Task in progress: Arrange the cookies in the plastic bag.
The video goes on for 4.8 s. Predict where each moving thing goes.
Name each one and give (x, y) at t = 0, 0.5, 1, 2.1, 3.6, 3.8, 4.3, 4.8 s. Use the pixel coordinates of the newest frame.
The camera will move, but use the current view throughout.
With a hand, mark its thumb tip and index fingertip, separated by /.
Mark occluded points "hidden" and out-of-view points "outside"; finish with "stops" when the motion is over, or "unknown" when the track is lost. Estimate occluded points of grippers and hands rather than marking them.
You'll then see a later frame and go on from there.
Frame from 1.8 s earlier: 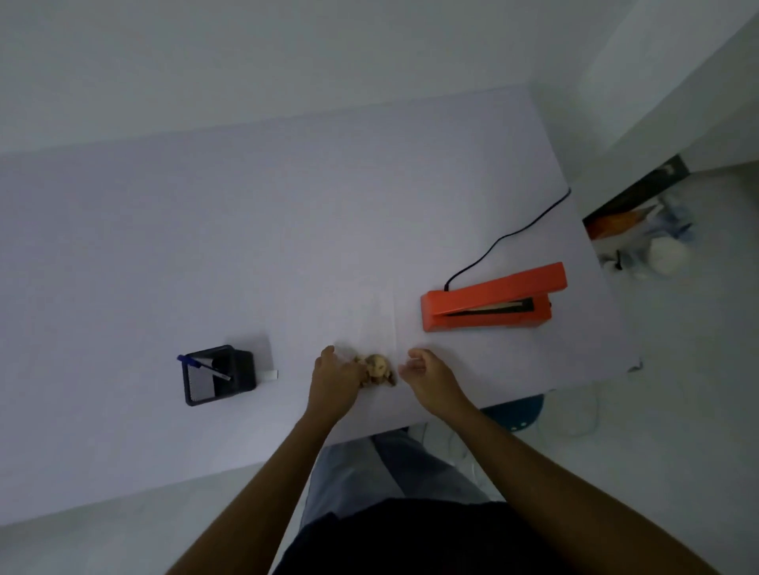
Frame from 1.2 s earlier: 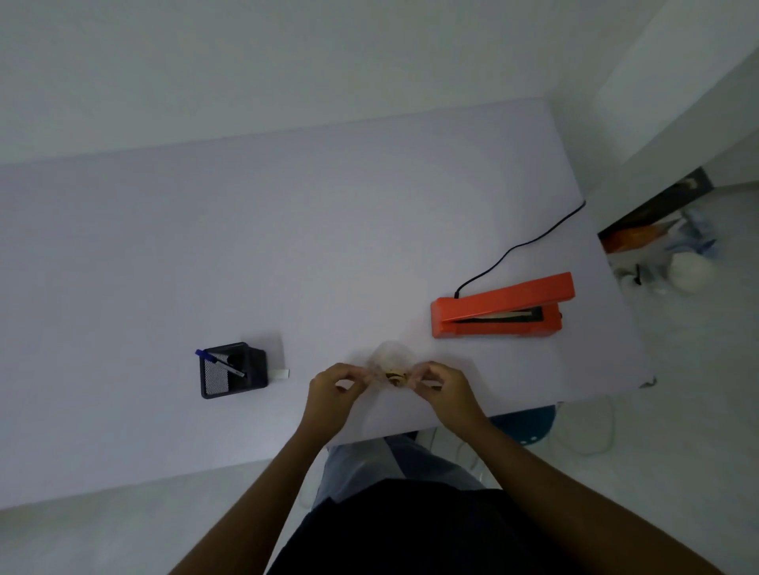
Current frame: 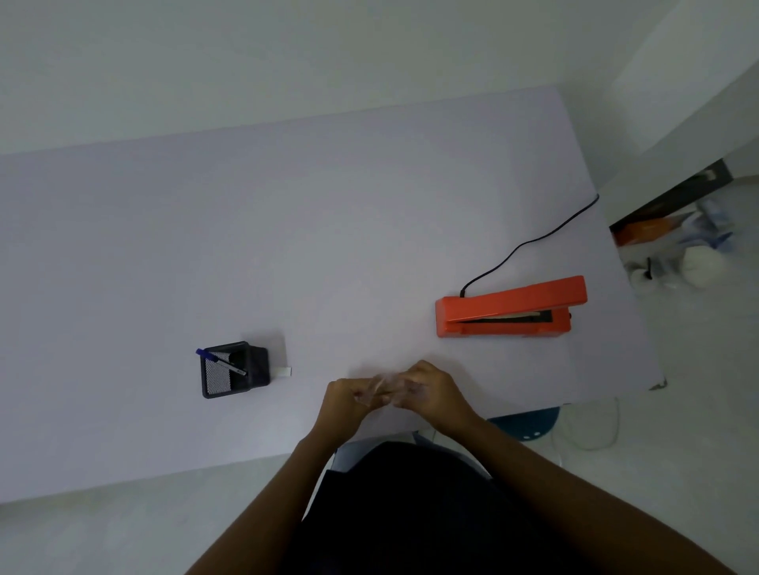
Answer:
clear plastic bag of cookies: (387, 388) (386, 385) (384, 378) (381, 390) (370, 384) (372, 384) (365, 394) (374, 385)
left hand: (387, 396)/(387, 391) (373, 377)/(380, 371) (362, 362)/(372, 366) (361, 376)/(338, 380) (379, 439)/(382, 401) (381, 444)/(381, 404) stops
right hand: (393, 402)/(391, 385) (397, 379)/(394, 373) (404, 366)/(399, 366) (396, 392)/(402, 399) (393, 370)/(377, 379) (411, 344)/(395, 349) (366, 352)/(345, 368) (392, 298)/(378, 308)

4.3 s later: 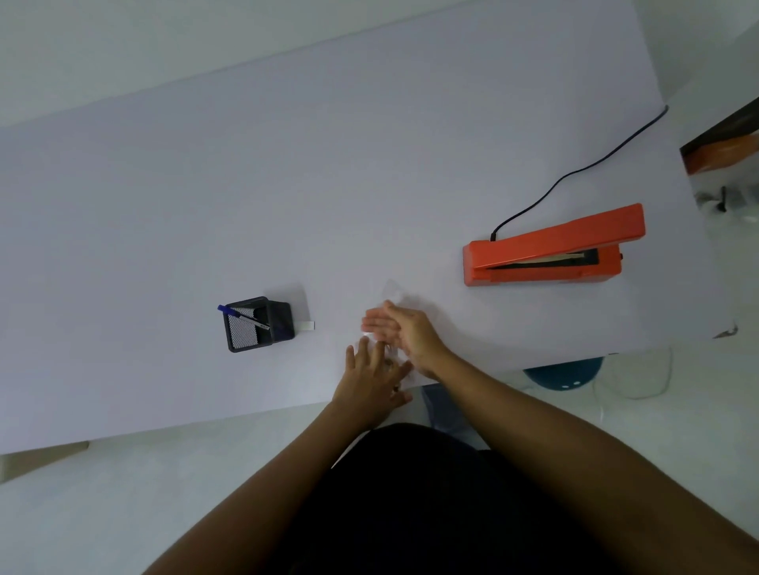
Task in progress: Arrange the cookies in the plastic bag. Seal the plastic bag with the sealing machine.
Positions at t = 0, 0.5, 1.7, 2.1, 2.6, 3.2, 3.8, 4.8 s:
clear plastic bag of cookies: (389, 346) (398, 337) (393, 334) (391, 336) (380, 340) (430, 336) (572, 293) (548, 282)
left hand: (410, 390)/(408, 354) (409, 396)/(406, 356) (417, 398)/(411, 353) (416, 395)/(410, 351) (361, 336)/(352, 301) (430, 308)/(435, 314) (548, 290)/(557, 303) (522, 267)/(524, 282)
right hand: (387, 304)/(367, 320) (414, 245)/(400, 257) (417, 338)/(443, 319) (401, 331)/(400, 329) (394, 334)/(397, 335) (454, 324)/(456, 314) (589, 297)/(574, 303) (575, 273)/(563, 288)

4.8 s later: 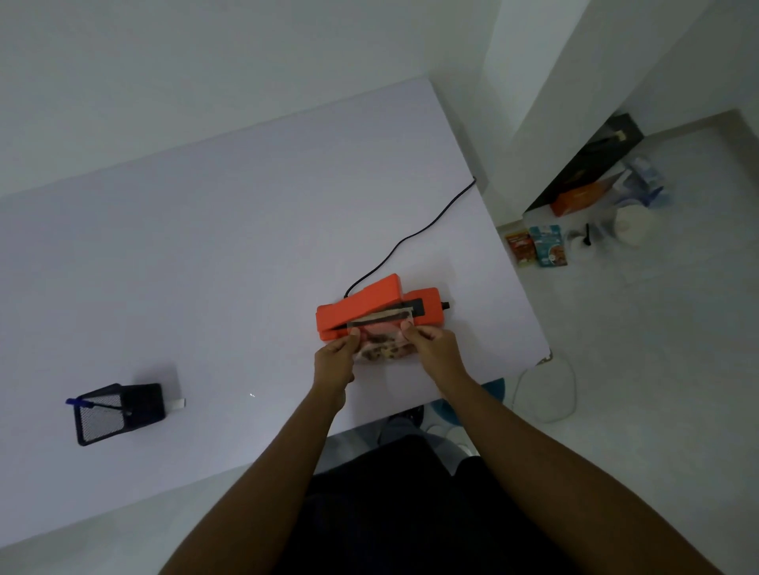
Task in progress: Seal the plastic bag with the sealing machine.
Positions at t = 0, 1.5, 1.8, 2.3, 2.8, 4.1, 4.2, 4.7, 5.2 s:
right hand: (404, 326)/(401, 340) (405, 323)/(404, 336) (405, 322)/(405, 335) (408, 325)/(407, 336) (408, 324)/(407, 338) (401, 281)/(402, 290) (416, 275)/(411, 291) (420, 314)/(426, 325) (390, 281)/(403, 284)

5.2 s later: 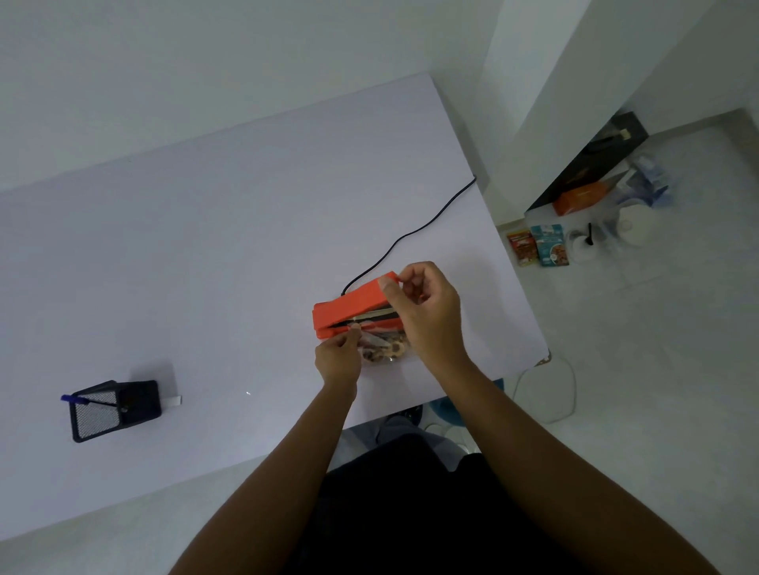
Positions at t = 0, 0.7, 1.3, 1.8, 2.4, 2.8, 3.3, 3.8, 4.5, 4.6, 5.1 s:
left hand: (353, 332)/(361, 336) (356, 328)/(364, 337) (355, 329)/(362, 340) (356, 330)/(359, 342) (355, 331)/(359, 350) (356, 331)/(359, 350) (356, 331)/(359, 349) (355, 328)/(361, 340) (353, 330)/(358, 341) (352, 330)/(357, 339) (354, 326)/(355, 322)
right hand: (387, 281)/(399, 283) (430, 291)/(433, 302) (431, 294)/(434, 303) (431, 296)/(431, 304) (432, 297)/(431, 305) (430, 297)/(431, 306) (431, 296)/(430, 303) (410, 284)/(405, 288) (429, 324)/(431, 295) stops

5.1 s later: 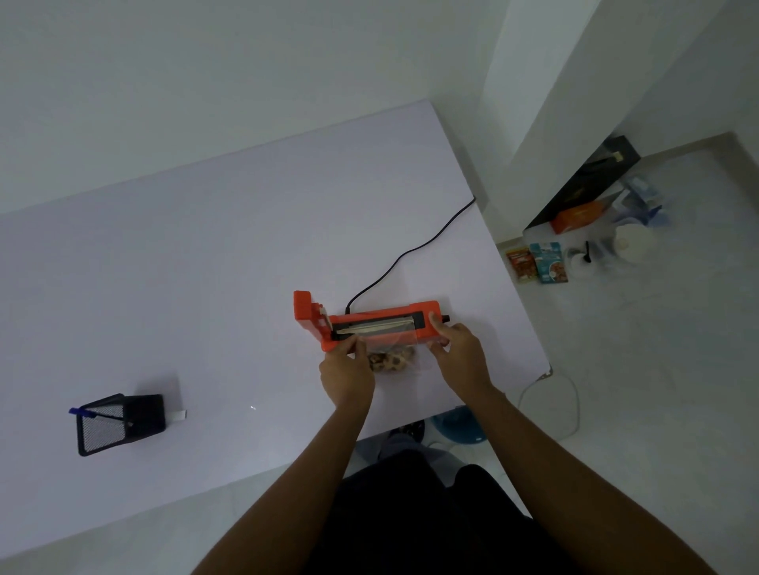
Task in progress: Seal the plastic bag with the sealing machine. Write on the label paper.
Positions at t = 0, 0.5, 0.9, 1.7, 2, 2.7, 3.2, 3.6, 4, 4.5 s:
clear plastic bag of cookies: (390, 351) (398, 344) (404, 341) (305, 404) (247, 409) (242, 366) (248, 371) stops
black mesh pen holder: (120, 423) (120, 423) (120, 423) (120, 423) (120, 423) (120, 423) (120, 423) (120, 423) (116, 420) (78, 385)
blue marker pen: (98, 415) (98, 415) (98, 415) (98, 415) (98, 415) (98, 415) (98, 415) (98, 415) (96, 419) (39, 407)
left hand: (359, 340)/(360, 337) (376, 332)/(374, 327) (379, 325)/(386, 329) (268, 379)/(277, 378) (192, 371)/(204, 372) (213, 370)/(219, 375) (204, 380)/(198, 371) (49, 426)/(47, 418) (84, 437)/(95, 439) (44, 403)/(42, 421)
right hand: (430, 341)/(434, 307) (433, 341)/(434, 309) (434, 341)/(434, 311) (322, 410)/(320, 411) (268, 409)/(263, 414) (255, 352)/(255, 361) (248, 352)/(259, 336) (95, 416)/(91, 412) (94, 433)/(96, 429) (50, 405)/(24, 384)

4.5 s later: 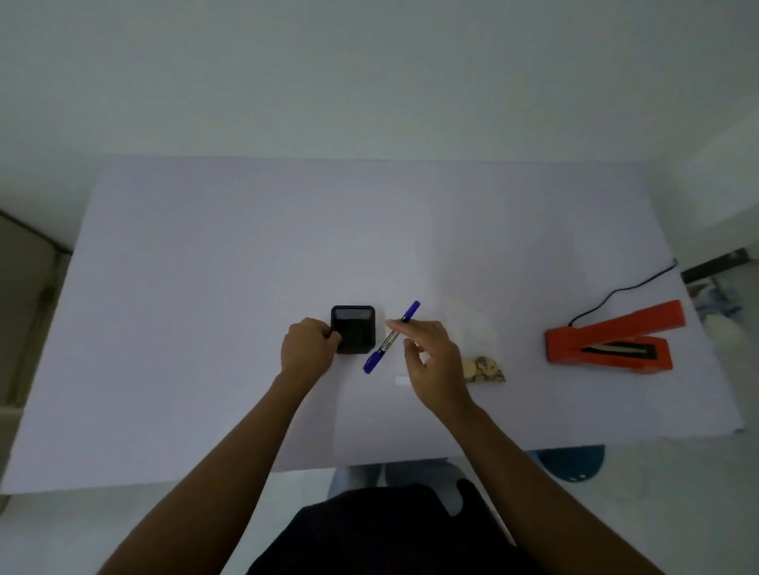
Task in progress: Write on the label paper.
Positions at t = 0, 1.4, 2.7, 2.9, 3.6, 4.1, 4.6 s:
blue marker pen: (390, 339) (511, 338) (463, 376) (452, 373) (425, 392) stops
small blue marker cap: (412, 311) hidden hidden hidden (359, 375) stops
left hand: (333, 337)/(330, 353) (360, 370)/(360, 376) (402, 384)/(400, 375) (399, 385)/(395, 381) (403, 397)/(403, 395) stops
right hand: (406, 340)/(396, 316) (501, 323)/(492, 341) (453, 357)/(438, 364) (440, 355)/(428, 363) (414, 379)/(407, 388) (414, 380)/(410, 399) (419, 383)/(415, 401)

